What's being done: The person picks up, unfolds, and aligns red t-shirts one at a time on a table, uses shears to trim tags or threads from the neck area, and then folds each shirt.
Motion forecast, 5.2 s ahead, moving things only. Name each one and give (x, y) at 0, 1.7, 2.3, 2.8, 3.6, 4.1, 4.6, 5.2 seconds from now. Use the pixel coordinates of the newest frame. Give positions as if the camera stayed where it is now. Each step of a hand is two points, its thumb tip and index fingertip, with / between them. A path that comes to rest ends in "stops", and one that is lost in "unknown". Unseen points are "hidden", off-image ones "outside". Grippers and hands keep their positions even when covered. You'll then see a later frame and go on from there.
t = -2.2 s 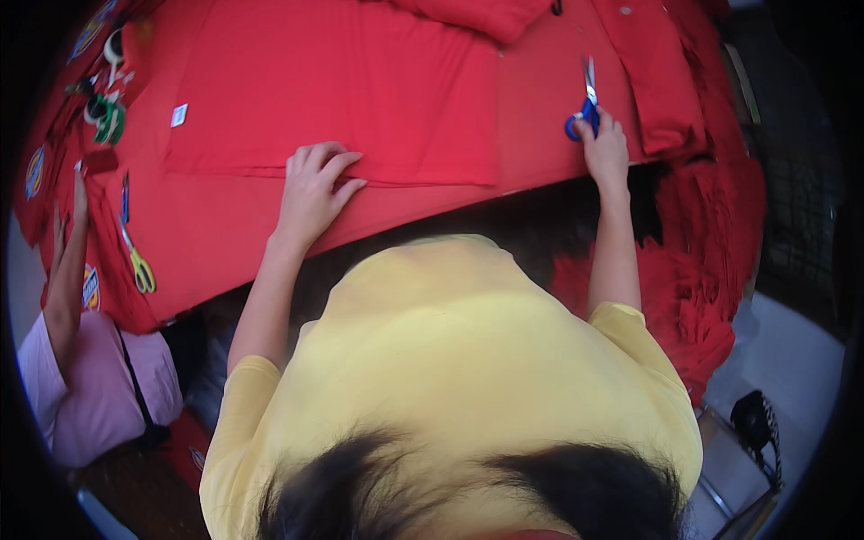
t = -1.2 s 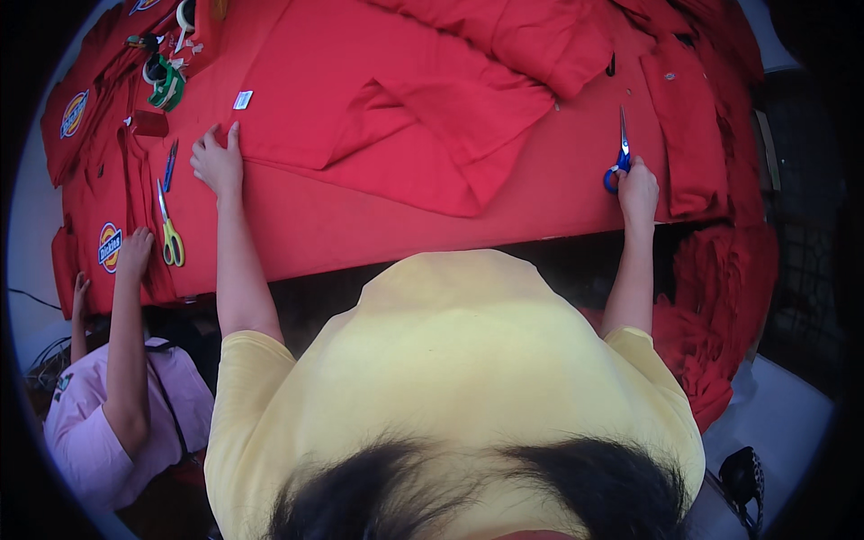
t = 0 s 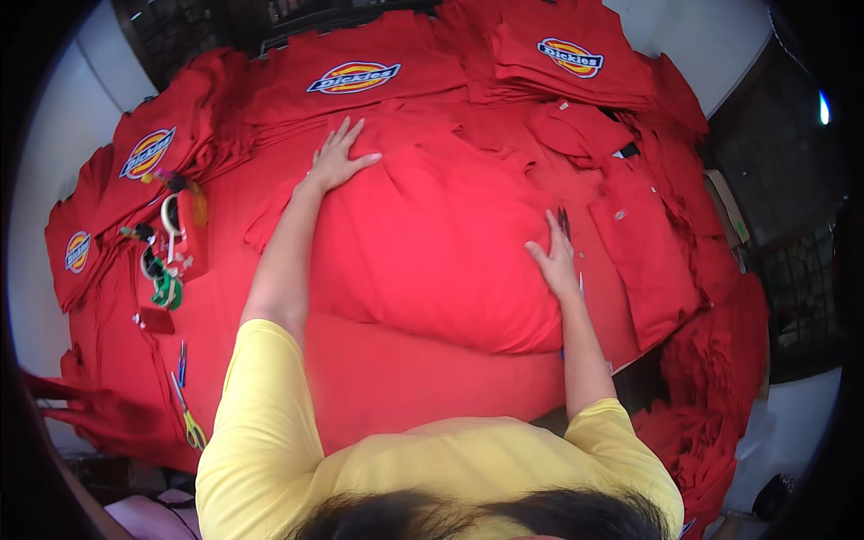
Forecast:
black thread snips: (563, 223) (563, 223) (578, 203) (588, 214) stops
stack of red t-shirts: (425, 223) (409, 304) (394, 298) (391, 316) (391, 307) (399, 312) (398, 321) (401, 350)
left hand: (378, 157)/(359, 118) (247, 417)/(256, 385) (283, 374)/(258, 358) (250, 377)/(238, 373) (276, 375)/(261, 374) (316, 416)/(286, 411) (310, 439)/(290, 428) (393, 496)/(386, 475)
right hand: (531, 240)/(556, 211) (478, 450)/(454, 437) (580, 215)/(590, 210) (479, 244)/(488, 216) (472, 273)/(492, 235) (487, 290)/(506, 255) (505, 330)/(521, 295) (292, 279)/(328, 217)

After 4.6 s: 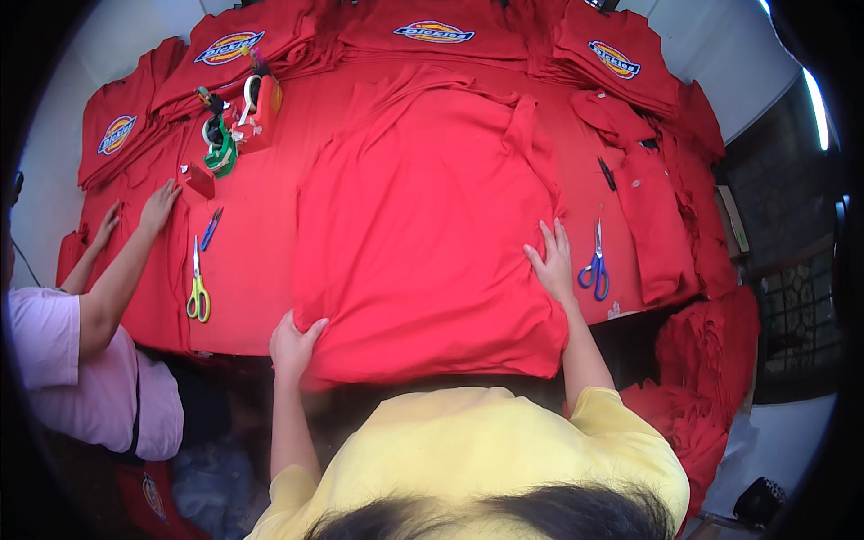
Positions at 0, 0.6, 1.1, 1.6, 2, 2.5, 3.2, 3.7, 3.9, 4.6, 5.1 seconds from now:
blue-handled scissors: (595, 263) (595, 263) (595, 263) (595, 263) (594, 271) (606, 212) stops
stack of red t-shirts: (432, 229) (434, 250) (426, 262) (377, 197) (339, 135) stops
red t-shirt: hidden hidden hidden hidden (498, 293) (461, 261) (421, 209) (438, 202) (432, 197) (438, 219) (435, 256)
left hand: (324, 322)/(304, 312) (401, 391)/(401, 362) (374, 396)/(361, 356) (442, 513)/(450, 465) (539, 335)/(531, 291) (428, 141)/(414, 134) (343, 69)/(341, 64) (369, 90)/(371, 92) (364, 78)/(364, 81) (327, 169)/(331, 162) (335, 196)/(335, 185)
right hand: (528, 251)/(545, 223) (358, 156)/(400, 118) (385, 153)/(387, 126) (495, 11)/(493, 8) (586, 242)/(594, 228) (507, 178)/(505, 150) (497, 118)/(495, 109) (507, 93)/(506, 96) (508, 90)/(507, 92) (542, 179)/(532, 175) (526, 215)/(516, 206)

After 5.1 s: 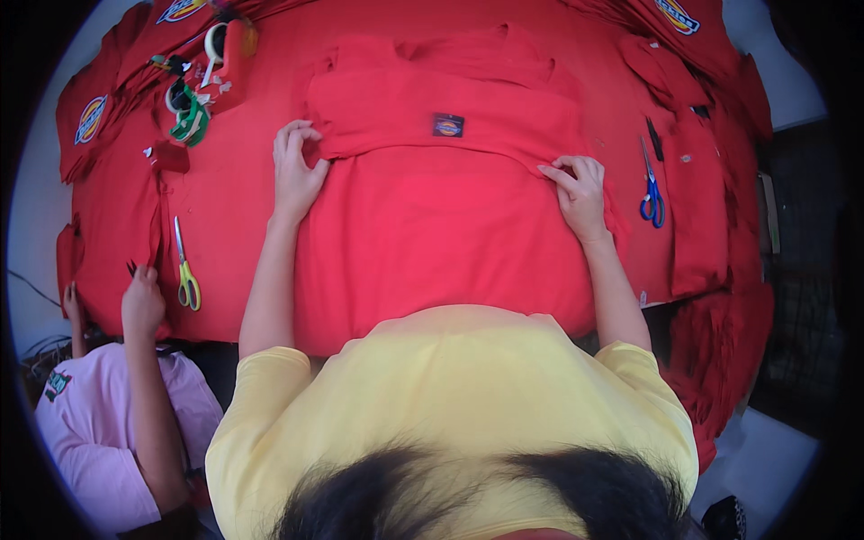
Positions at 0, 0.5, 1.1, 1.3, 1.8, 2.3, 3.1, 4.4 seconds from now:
red t-shirt: (445, 229) (406, 202) (410, 216) (405, 223) (433, 231) (454, 202) (501, 246) (436, 244)
left hand: (322, 154)/(320, 143) (346, 136)/(312, 111) (271, 194)/(277, 196) (281, 214)/(283, 211) (293, 241)/(296, 235) (448, 81)/(442, 45) (552, 168)/(545, 137) (301, 187)/(281, 172)
right hand: (560, 182)/(548, 170) (436, 19)/(431, 16) (496, 26)/(491, 29) (516, 51)/(513, 51) (543, 105)/(537, 101) (488, 53)/(489, 41) (630, 259)/(627, 264) (543, 303)/(548, 292)

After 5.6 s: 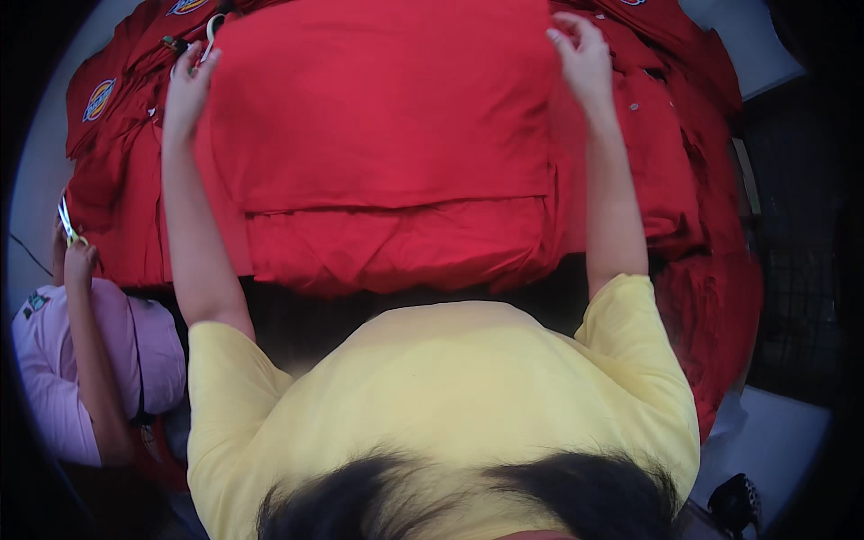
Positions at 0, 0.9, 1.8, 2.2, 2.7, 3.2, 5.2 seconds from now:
red t-shirt: (391, 115) (270, 203) (375, 305) (547, 193) (679, 315) (724, 366) (652, 127)
left hand: (226, 53)/(217, 49) (179, 283)/(190, 269) (332, 218)/(376, 215) unknown

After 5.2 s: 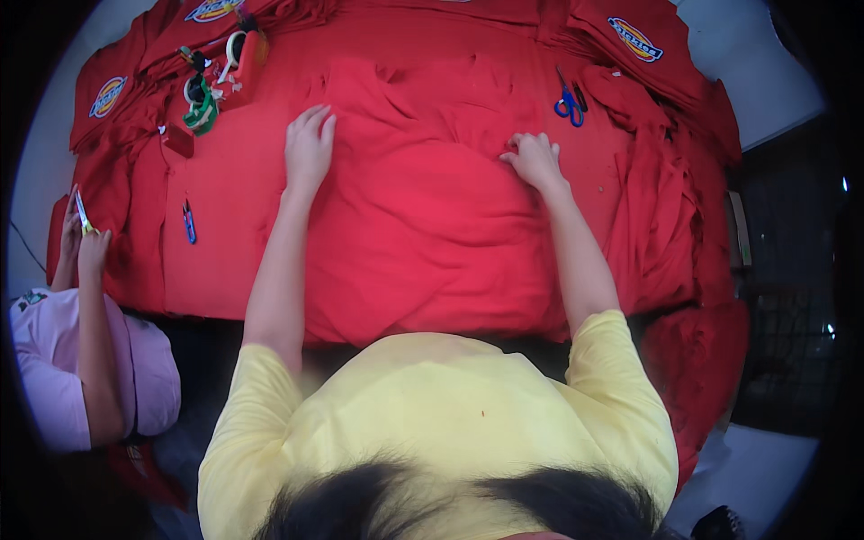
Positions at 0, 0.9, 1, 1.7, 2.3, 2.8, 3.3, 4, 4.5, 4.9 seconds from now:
red t-shirt: (432, 223) (417, 186) (415, 184) (417, 209) (418, 177) (393, 175) (436, 206) (475, 203) (461, 190) (456, 192)
left hand: (330, 120)/(325, 107) (343, 52)/(347, 48) (343, 51)/(348, 49) (310, 154)/(314, 146) (287, 68)/(281, 62) (297, 210)/(291, 200) (385, 288)/(394, 276) (480, 53)/(480, 62) (484, 42)/(482, 47) (434, 46)/(443, 46)
right hand: (508, 149)/(515, 140) (509, 67)/(513, 70) (512, 66)/(514, 69) (533, 163)/(524, 154) (495, 22)/(502, 11) (383, 49)/(385, 40) (524, 92)/(519, 84) (573, 201)/(572, 199) (572, 200)/(571, 197) (552, 214)/(550, 203)

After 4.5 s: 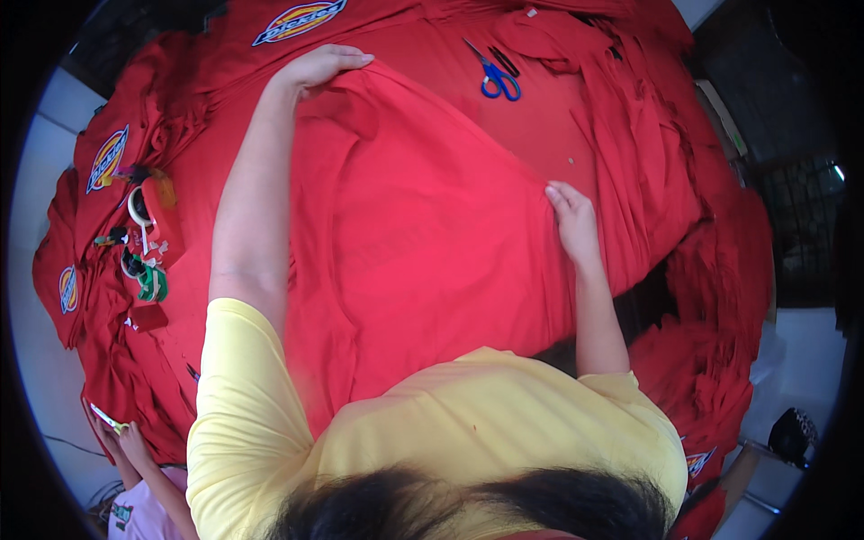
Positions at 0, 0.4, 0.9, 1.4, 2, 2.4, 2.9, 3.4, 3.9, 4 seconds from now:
red t-shirt: (425, 236) (419, 253) (416, 279) (402, 296) (362, 272) (384, 271) (362, 322) (396, 410) (428, 445) (469, 507)
left hand: (370, 62)/(372, 67) (320, 96)/(330, 91) (321, 258)/(319, 245) (259, 331)/(246, 316) (149, 254)/(114, 237) (398, 375)/(372, 348) (360, 353)/(355, 348) (298, 531)/(295, 527) (328, 451)/(296, 410) (283, 514)/(246, 473)
right hand: (547, 192)/(544, 188) (530, 240)/(522, 230) (450, 291)/(438, 283) (546, 193)/(545, 179) (485, 29)/(491, 3) (473, 334)/(478, 325) (432, 395)/(424, 382) (406, 257)/(399, 231) (484, 444)/(465, 418) (565, 458)/(553, 428)

